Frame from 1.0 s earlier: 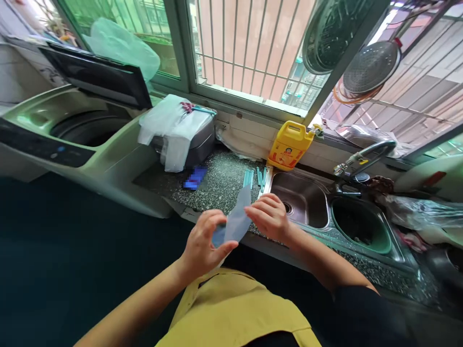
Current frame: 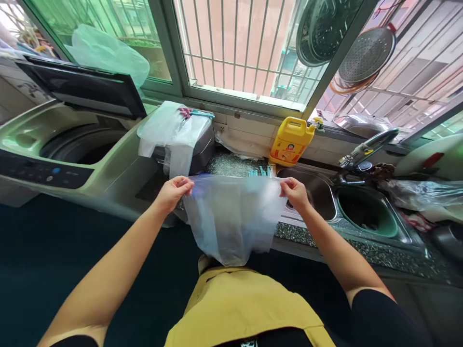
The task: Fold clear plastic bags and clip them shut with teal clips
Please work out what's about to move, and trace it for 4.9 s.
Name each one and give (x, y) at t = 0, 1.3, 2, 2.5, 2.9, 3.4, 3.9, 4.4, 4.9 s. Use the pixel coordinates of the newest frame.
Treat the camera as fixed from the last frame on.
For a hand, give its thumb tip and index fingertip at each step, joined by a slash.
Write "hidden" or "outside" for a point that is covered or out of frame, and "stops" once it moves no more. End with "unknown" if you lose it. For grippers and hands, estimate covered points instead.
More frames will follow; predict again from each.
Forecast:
clear plastic bag: (233, 216) (263, 186) (235, 188) (218, 197) (226, 201) (246, 204) (256, 206) (250, 209) (237, 209)
left hand: (199, 184)/(191, 186) (244, 153)/(241, 158) (230, 135)/(228, 141) (238, 166)/(232, 171) (222, 179)/(219, 168) (217, 181)/(223, 168) (244, 184)/(246, 189) (241, 187)/(240, 191) (225, 193)/(220, 197)
right hand: (280, 180)/(282, 186) (293, 145)/(294, 154) (261, 233)/(267, 231) (257, 203)/(260, 193) (247, 182)/(242, 186) (285, 197)/(280, 198) (307, 206)/(303, 202) (283, 209)/(287, 199) (288, 208)/(294, 218)

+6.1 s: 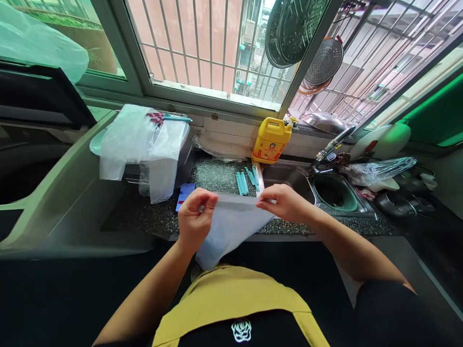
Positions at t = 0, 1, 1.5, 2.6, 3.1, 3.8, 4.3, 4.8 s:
clear plastic bag: (230, 224) (218, 226) (212, 261) (190, 225) (176, 238) (151, 263) (120, 249) (209, 226)
left hand: (217, 196)/(216, 202) (181, 218)/(173, 214) (211, 241)/(216, 240) (159, 196)/(141, 195) unknown
right hand: (255, 204)/(259, 209) (254, 201)/(251, 208) (210, 242)/(209, 248) (246, 240)/(244, 237) (221, 237)/(220, 231) (201, 210)/(194, 205) (176, 227)/(175, 224) (226, 213)/(229, 203)

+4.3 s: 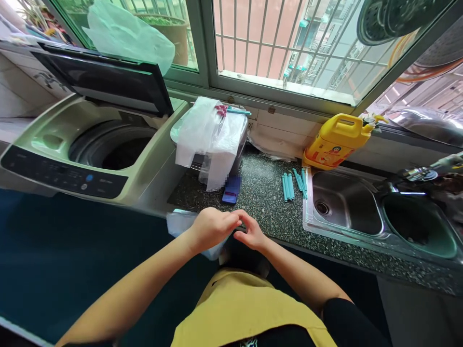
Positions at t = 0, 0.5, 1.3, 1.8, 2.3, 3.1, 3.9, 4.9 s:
clear plastic bag: (190, 231) (264, 233) (295, 223) (298, 222) (295, 232) (314, 243) (304, 256) (303, 252)
left hand: (240, 222)/(233, 224) (251, 213)/(249, 216) (286, 234)/(282, 226) (255, 257)/(250, 258) (297, 221)/(295, 202) (296, 209)/(288, 204) (317, 224)/(310, 224) (313, 226)/(308, 228)
right hand: (231, 223)/(228, 218) (285, 225)/(288, 214) (326, 209)/(331, 217) (351, 196)/(355, 203) (327, 217)/(332, 223) (364, 226)/(346, 221) (327, 227)/(314, 225) (319, 240)/(298, 184)

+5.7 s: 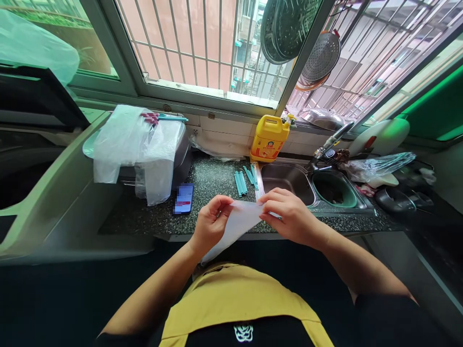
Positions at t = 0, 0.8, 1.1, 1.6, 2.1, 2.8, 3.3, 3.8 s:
clear plastic bag: (236, 223) (238, 231) (244, 229) (241, 229) (230, 227) (234, 220) (237, 217) (235, 222)
left hand: (235, 206)/(235, 206) (236, 218)/(235, 210) (238, 220)/(238, 206) (238, 216)/(240, 218) (225, 209)/(226, 212) (242, 215)/(238, 221) (226, 238)/(221, 249) (206, 265)/(205, 265)
right hand: (259, 217)/(263, 221) (258, 233)/(257, 232) (251, 229)/(251, 210) (246, 219)/(252, 219) (247, 215)/(253, 217) (239, 205)/(246, 209) (247, 186)/(260, 194) (244, 192)/(260, 199)

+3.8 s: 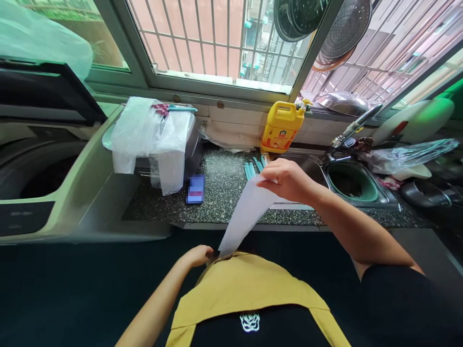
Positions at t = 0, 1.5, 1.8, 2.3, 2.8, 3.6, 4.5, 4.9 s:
clear plastic bag: (246, 212) (243, 206) (240, 202) (234, 206) (240, 230) (235, 209) (226, 207) (236, 197)
left hand: (218, 251)/(216, 251) (263, 176)/(253, 182) (255, 166)/(248, 171) (248, 174)/(240, 180) (258, 209)/(250, 213) (222, 197)/(225, 202) (222, 200)/(219, 190) (231, 197)/(237, 198)
right hand: (256, 182)/(272, 189) (252, 199)/(250, 206) (249, 217)/(250, 222) (250, 245)/(252, 251) (249, 218)/(251, 221) (246, 206)/(247, 214) (236, 198)/(237, 208) (258, 182)/(258, 186)

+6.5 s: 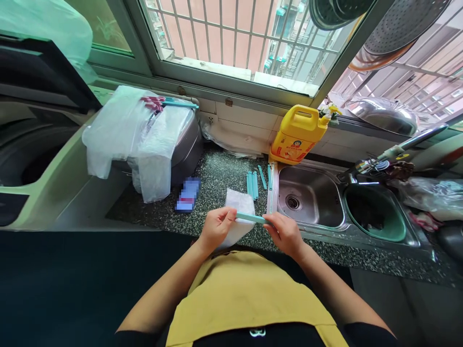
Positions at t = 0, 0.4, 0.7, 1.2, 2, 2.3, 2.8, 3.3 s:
clear plastic bag: (239, 214) (237, 223) (236, 227) (234, 229) (231, 225) (230, 223) (232, 220) (231, 219)
teal sealing clip: (250, 218) (244, 220) (242, 221) (239, 225) (245, 222) (268, 218) (269, 211) (295, 204)
left hand: (238, 210)/(237, 224) (231, 210)/(231, 227) (226, 209)/(228, 227) (222, 212)/(226, 229) (215, 210)/(223, 228) (212, 209)/(221, 222) (212, 207)/(223, 218) (219, 209)/(226, 221)
right hand: (266, 225)/(261, 219) (262, 225)/(256, 219) (260, 228)/(254, 221) (257, 231)/(251, 224) (269, 225)/(266, 219) (274, 219)/(271, 217) (284, 207)/(272, 209) (289, 201)/(288, 202)

